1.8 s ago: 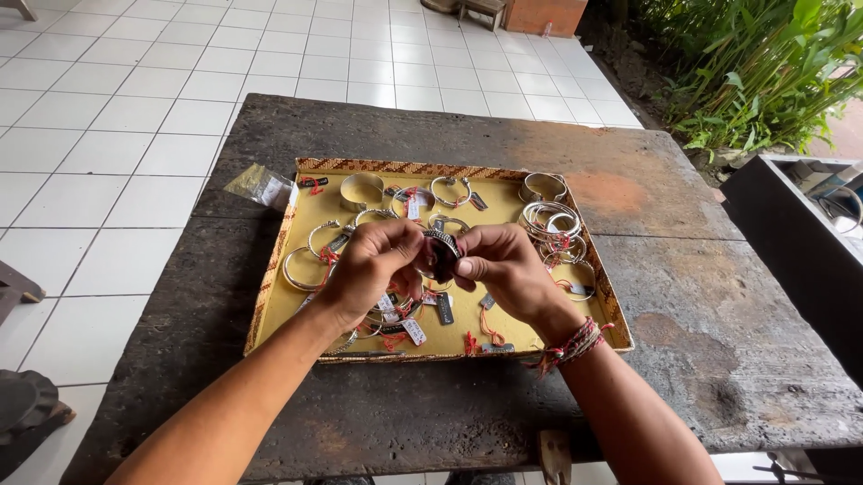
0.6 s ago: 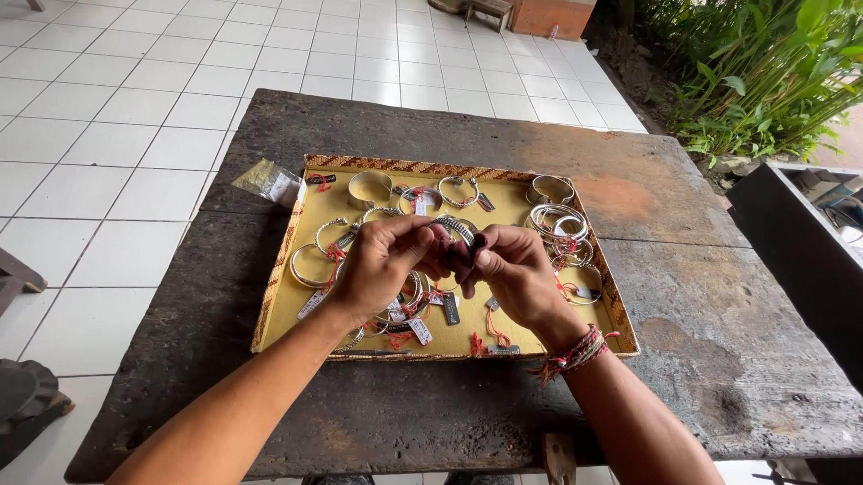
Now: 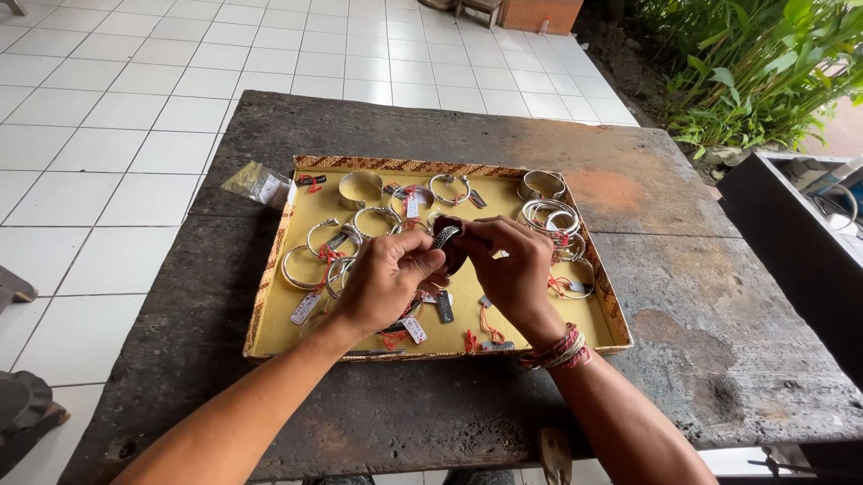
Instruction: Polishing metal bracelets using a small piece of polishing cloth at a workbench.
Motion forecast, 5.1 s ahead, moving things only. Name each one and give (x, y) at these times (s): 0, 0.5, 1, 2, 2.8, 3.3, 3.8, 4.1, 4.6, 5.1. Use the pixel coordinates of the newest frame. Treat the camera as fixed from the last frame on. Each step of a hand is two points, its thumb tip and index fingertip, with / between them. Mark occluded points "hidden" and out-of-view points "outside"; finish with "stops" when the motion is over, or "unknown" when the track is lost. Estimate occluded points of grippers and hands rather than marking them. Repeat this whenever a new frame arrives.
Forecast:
patterned silver cuff bracelet: (444, 242) (444, 246) (446, 247) (443, 250) (457, 248) (453, 271) (459, 257) (463, 252) (462, 256) (459, 280)
left hand: (445, 254)/(448, 267) (439, 247)/(444, 264) (451, 254)/(440, 278) (456, 260)/(448, 285) (465, 266)/(449, 281) (458, 263)/(450, 288) (465, 276)/(451, 285) (462, 277)/(451, 285) (465, 285)/(447, 292) (466, 278)/(454, 303)
right hand: (458, 234)/(461, 226) (457, 244)/(452, 226) (459, 235)/(462, 230) (455, 238)/(455, 249) (441, 239)/(459, 250) (461, 239)/(458, 247) (464, 236)/(468, 232) (440, 240)/(456, 241) (439, 242)/(454, 247) (456, 242)/(454, 256)

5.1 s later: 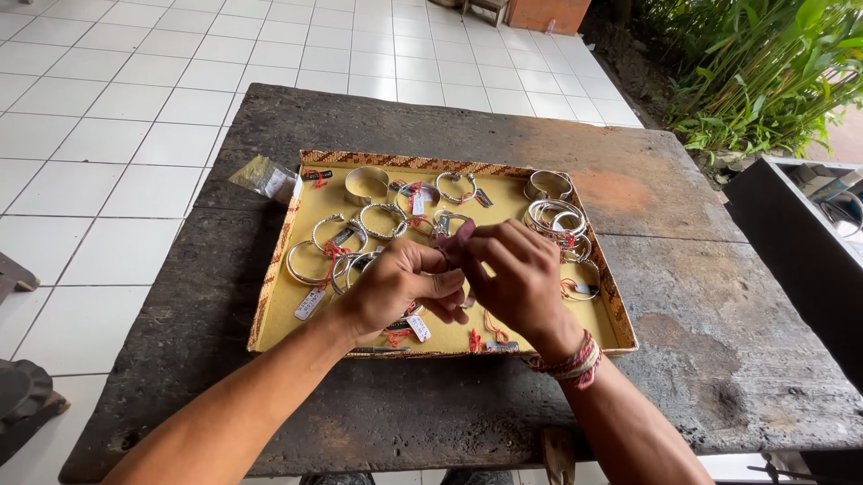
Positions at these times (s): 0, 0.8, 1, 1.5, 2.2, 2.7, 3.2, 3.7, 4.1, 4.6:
patterned silver cuff bracelet: (467, 280) (477, 262) (481, 264) (480, 264) (473, 252) (475, 253) (473, 250) (463, 248) (460, 269) (460, 252)
left hand: (474, 278)/(461, 303) (453, 273)/(464, 277) (458, 271)/(461, 277) (457, 272)/(466, 283) (461, 271)/(466, 284) (462, 274)/(461, 285) (470, 276)/(462, 284) (468, 271)/(446, 297) (466, 270)/(458, 292) (464, 275)/(446, 295)
right hand: (464, 242)/(462, 256) (441, 247)/(455, 246) (443, 251)/(454, 240) (449, 254)/(465, 231) (461, 246)/(466, 230) (452, 251)/(461, 231) (447, 242)/(457, 230) (470, 233)/(467, 226) (460, 236)/(453, 245) (460, 239)/(458, 229)

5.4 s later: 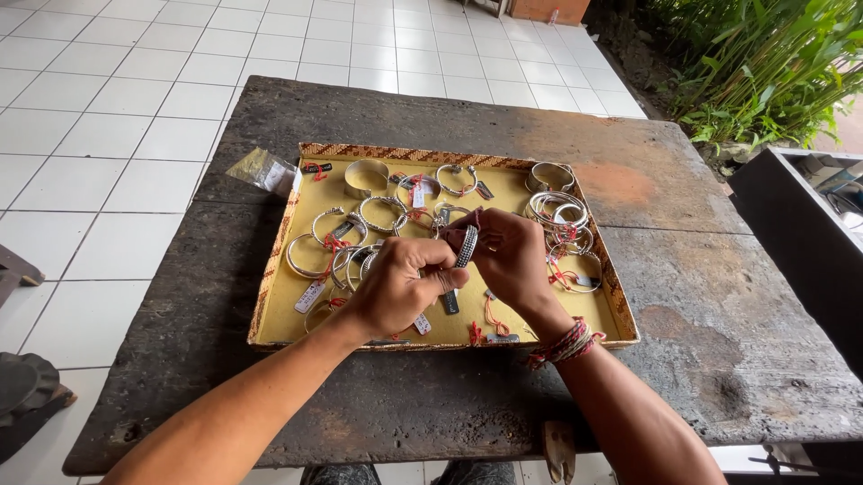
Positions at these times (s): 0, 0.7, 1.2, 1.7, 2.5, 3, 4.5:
patterned silver cuff bracelet: (465, 247) (471, 250) (483, 259) (482, 259) (467, 276) (475, 258) (474, 254)
left hand: (473, 267)/(445, 292) (471, 270)/(457, 294) (455, 277)/(471, 284) (465, 283)/(469, 295) (469, 266)/(452, 292) (474, 271)/(456, 295) (477, 280)/(448, 305)
right hand: (449, 235)/(452, 227) (472, 223)/(468, 231) (437, 242)/(445, 246) (442, 240)/(451, 250) (469, 247)/(468, 263) (482, 221)/(477, 244) (450, 239)/(451, 234)

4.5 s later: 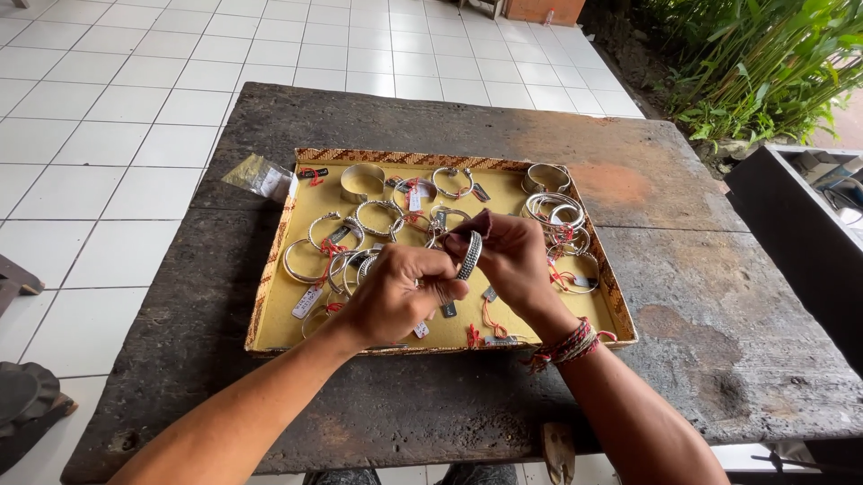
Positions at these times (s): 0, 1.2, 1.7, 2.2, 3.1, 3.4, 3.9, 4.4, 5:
maroon polishing cloth: (471, 228) (459, 235) (469, 227) (469, 224) (454, 236) (458, 231) (470, 226) (464, 230) (471, 217)
patterned silver cuff bracelet: (468, 256) (470, 250) (454, 251) (465, 249) (467, 251) (467, 252) (461, 253) (447, 235) (454, 237)
left hand: (471, 282)/(442, 307) (471, 276)/(461, 293) (459, 259)/(447, 290) (463, 270)/(452, 292) (454, 258)/(442, 287) (468, 273)/(456, 296) (466, 267)/(444, 299) (446, 240)/(442, 271) (437, 236)/(445, 262)
right hand: (444, 241)/(446, 236) (438, 242)/(446, 251) (452, 232)/(445, 231) (449, 230)/(451, 233) (448, 235)/(455, 256) (438, 237)/(439, 241) (443, 237)/(447, 232) (445, 242)/(445, 244) (460, 224)/(459, 231)

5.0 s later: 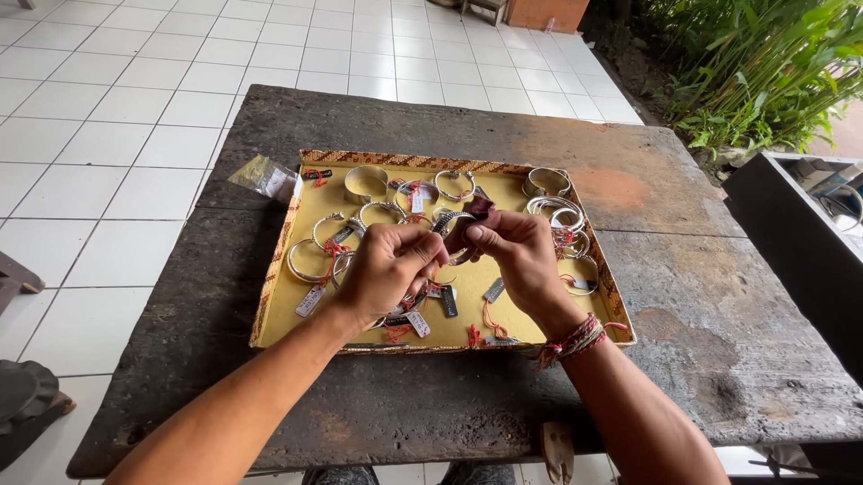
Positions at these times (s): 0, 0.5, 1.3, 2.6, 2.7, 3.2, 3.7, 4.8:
maroon polishing cloth: (475, 220) (477, 218) (569, 239) (470, 228) (473, 233) (480, 222) (477, 216) (452, 232)
patterned silver cuff bracelet: (458, 238) (458, 228) (579, 272) stops
thin silver bangle with ornate ends: (453, 226) (453, 226) (453, 226) (454, 232) (457, 234) (465, 235) (464, 232) (441, 248)
left hand: (442, 238)/(449, 263) (436, 228)/(443, 225) (436, 231)/(442, 234) (438, 267)/(438, 261) (439, 266)/(439, 260) (434, 273)/(426, 266) (423, 263)/(409, 251) (426, 227)/(430, 218)
right hand: (464, 226)/(463, 234) (468, 223)/(476, 222) (583, 253)/(580, 249) (474, 257)/(461, 237) (473, 254)/(466, 244) (484, 241)/(476, 238) (488, 236)/(478, 237) (470, 252)/(455, 257)

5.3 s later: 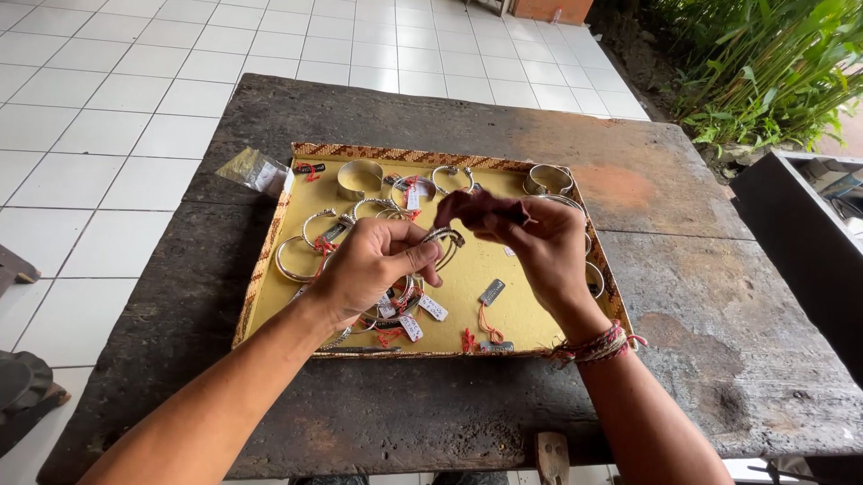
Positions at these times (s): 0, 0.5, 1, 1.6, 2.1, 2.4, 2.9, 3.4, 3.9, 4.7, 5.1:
maroon polishing cloth: (475, 210) (498, 214) (445, 260) (460, 236) (458, 234) (459, 254) (459, 251) (450, 257) (467, 249) (458, 255) (456, 256)
thin silver bangle with ornate ends: (440, 249) (445, 250) (451, 253) (459, 256) (447, 254) (446, 256) (448, 261) (445, 263) (443, 252) (446, 262) (440, 260)
left hand: (442, 246)/(445, 259) (440, 259)/(466, 255) (430, 259)/(446, 269) (445, 253)/(459, 256) (446, 248)/(449, 273) (445, 245)/(446, 270) (441, 244)/(456, 257) (445, 246)/(452, 274) (427, 234)/(438, 260) (437, 247)/(444, 273) (439, 248)/(447, 274)
right hand: (479, 216)/(477, 208) (509, 192)/(499, 207) (476, 239)/(465, 237) (470, 231)/(477, 221) (468, 241)/(470, 228) (461, 248)/(462, 235) (466, 242)/(469, 237) (459, 253)/(464, 243) (481, 238)/(485, 227) (463, 247)/(468, 239) (462, 253)/(468, 244)

